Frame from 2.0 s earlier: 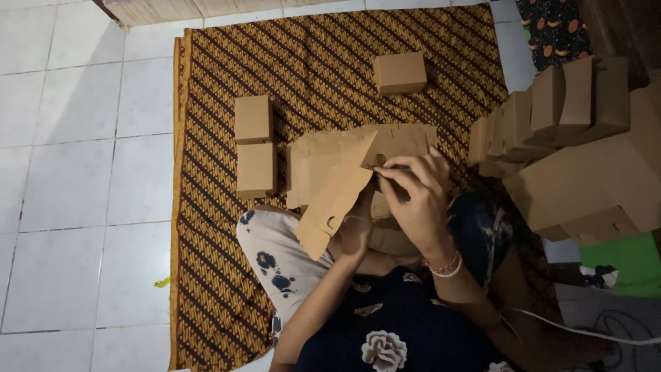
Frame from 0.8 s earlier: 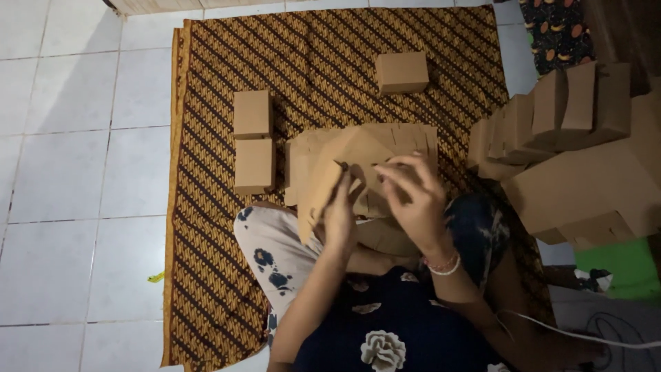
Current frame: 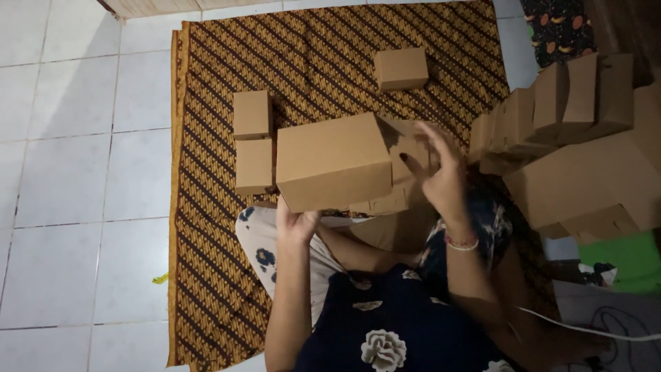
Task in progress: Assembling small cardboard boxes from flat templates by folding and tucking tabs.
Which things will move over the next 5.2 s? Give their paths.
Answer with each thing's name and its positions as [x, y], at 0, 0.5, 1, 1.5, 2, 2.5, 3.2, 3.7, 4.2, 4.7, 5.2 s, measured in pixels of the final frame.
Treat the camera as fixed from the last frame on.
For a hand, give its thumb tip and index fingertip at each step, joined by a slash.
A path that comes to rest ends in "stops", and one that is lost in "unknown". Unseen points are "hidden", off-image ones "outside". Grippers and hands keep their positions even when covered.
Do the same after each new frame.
brown cardboard box with scalloped lid: [341, 165] [342, 171] [362, 160] [361, 163] [356, 165] stops
left hand: [291, 185]/[304, 178] [301, 191]/[312, 185] [361, 195]/[361, 179] [341, 180]/[345, 171] [335, 176]/[345, 172] [325, 177]/[331, 170] [323, 176]/[333, 170] [326, 170]/[335, 173] [337, 175]/[343, 168] [376, 194]/[348, 170] [378, 188]/[364, 175]
right hand: [403, 152]/[418, 121] [416, 148]/[418, 150] [418, 145]/[419, 152] [417, 145]/[419, 154] [405, 156]/[409, 147] [406, 158]/[395, 155] [394, 165]/[384, 167] [373, 182]/[372, 176] [378, 171]/[379, 168] [381, 167]/[380, 170] [385, 167]/[384, 167]

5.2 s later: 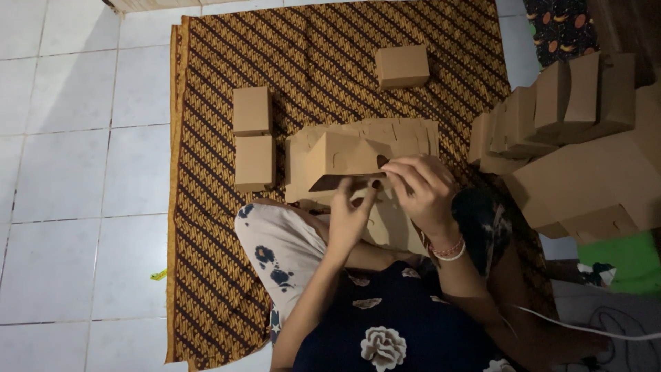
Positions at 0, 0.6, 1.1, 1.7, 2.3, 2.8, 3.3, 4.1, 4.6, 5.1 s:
brown cardboard box with scalloped lid: [353, 163] [354, 168] [354, 169] [354, 168] [353, 167] [354, 165] [344, 163] [331, 169] [328, 169] [332, 173]
left hand: [379, 187]/[365, 173] [368, 187]/[374, 183] [370, 183]/[374, 181] [371, 187]/[368, 178] [368, 188]/[356, 171] [367, 183]/[361, 179] [356, 175]/[348, 174] [333, 173]/[330, 189] [323, 169]/[320, 197] [330, 173]/[328, 174]
right hand: [387, 166]/[385, 166] [385, 171]/[383, 171] [384, 172]/[382, 173] [385, 170]/[383, 171] [382, 170]/[380, 171] [383, 170]/[382, 170] [383, 179]/[370, 172] [362, 212]/[373, 199] [383, 180]/[389, 180] [383, 174]/[388, 177]

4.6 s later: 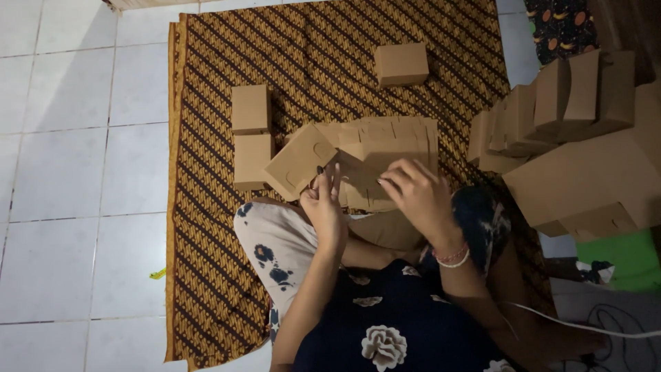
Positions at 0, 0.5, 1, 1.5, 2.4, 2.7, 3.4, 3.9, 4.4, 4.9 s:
brown cardboard box with scalloped lid: [328, 167] [332, 172] [352, 180] [353, 181] [349, 184] [351, 184] [340, 181] stops
left hand: [323, 167]/[321, 196] [330, 172]/[328, 172] [359, 184]/[341, 177] [393, 192]/[363, 169] [387, 189]/[393, 189] [379, 185]/[388, 180] [375, 178]/[382, 171] [377, 181]/[377, 168] stops
right hand: [383, 179]/[389, 179] [383, 173]/[389, 176] [376, 175]/[389, 180] [375, 176]/[391, 178] [379, 161]/[391, 159] [376, 164]/[392, 163] [376, 159]/[388, 159] [380, 166]/[384, 159] stops

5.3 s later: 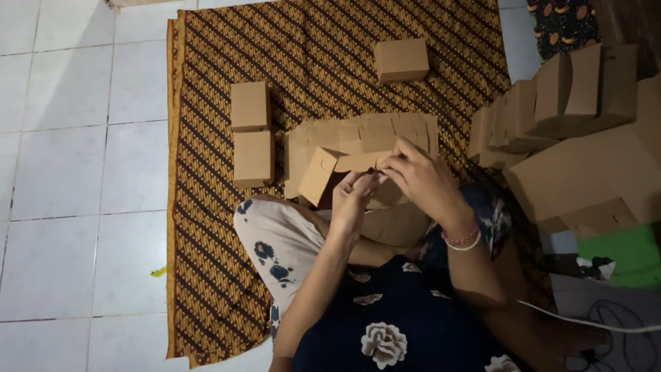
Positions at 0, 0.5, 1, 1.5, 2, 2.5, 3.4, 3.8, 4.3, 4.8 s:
brown cardboard box with scalloped lid: [343, 174] [357, 167] [360, 163] [364, 165] [369, 174] [368, 185] [356, 171] stops
left hand: [378, 180]/[375, 169] [332, 163]/[333, 161] [299, 162]/[303, 160] [295, 161]/[304, 164] [355, 169]/[366, 162] [359, 170]/[361, 180] [361, 171]/[358, 165] [366, 175]/[363, 164] stops
right hand: [384, 170]/[392, 168] [419, 161]/[410, 150] [412, 152]/[424, 120] [420, 152]/[420, 142] [407, 154]/[406, 150] [390, 166]/[390, 162] [386, 159]/[391, 157] [382, 162]/[388, 158] stops

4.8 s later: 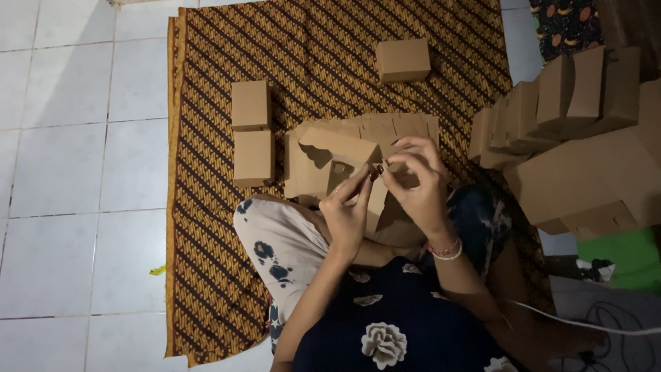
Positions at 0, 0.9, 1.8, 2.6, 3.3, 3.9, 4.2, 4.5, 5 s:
brown cardboard box with scalloped lid: [353, 172] [353, 171] [345, 173] [383, 149] [383, 145] [352, 159] [344, 154] [343, 152] [349, 146]
left hand: [369, 178]/[365, 164] [369, 177]/[365, 160] [385, 186]/[382, 161] [287, 185]/[285, 165] [344, 187]/[304, 164] [343, 177]/[299, 159] [342, 176]/[298, 161] [332, 173]/[293, 158] [330, 166]/[294, 142]
right hand: [382, 164]/[386, 161] [382, 167]/[385, 167] [387, 166]/[390, 164] [459, 140]/[472, 138] [456, 138]/[464, 150] [398, 166]/[402, 182] [382, 178]/[382, 188] [380, 184]/[382, 186] [387, 175]/[384, 169]

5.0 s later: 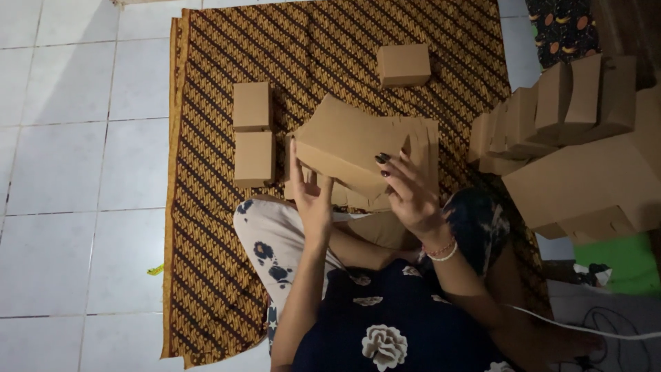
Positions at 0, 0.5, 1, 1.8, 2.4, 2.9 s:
brown cardboard box with scalloped lid: [349, 147] [347, 148] [345, 163] [361, 168] [350, 171] [362, 163]
left hand: [330, 166]/[294, 142] [307, 168]/[297, 150] [311, 174]/[285, 167] [329, 181]/[309, 163] [313, 172]/[304, 157] [273, 199]/[263, 185]
right hand: [387, 176]/[384, 170] [381, 183]/[368, 179] [382, 185]/[396, 144] [401, 167]/[407, 139] [383, 173]/[394, 148] [388, 177]/[392, 175]

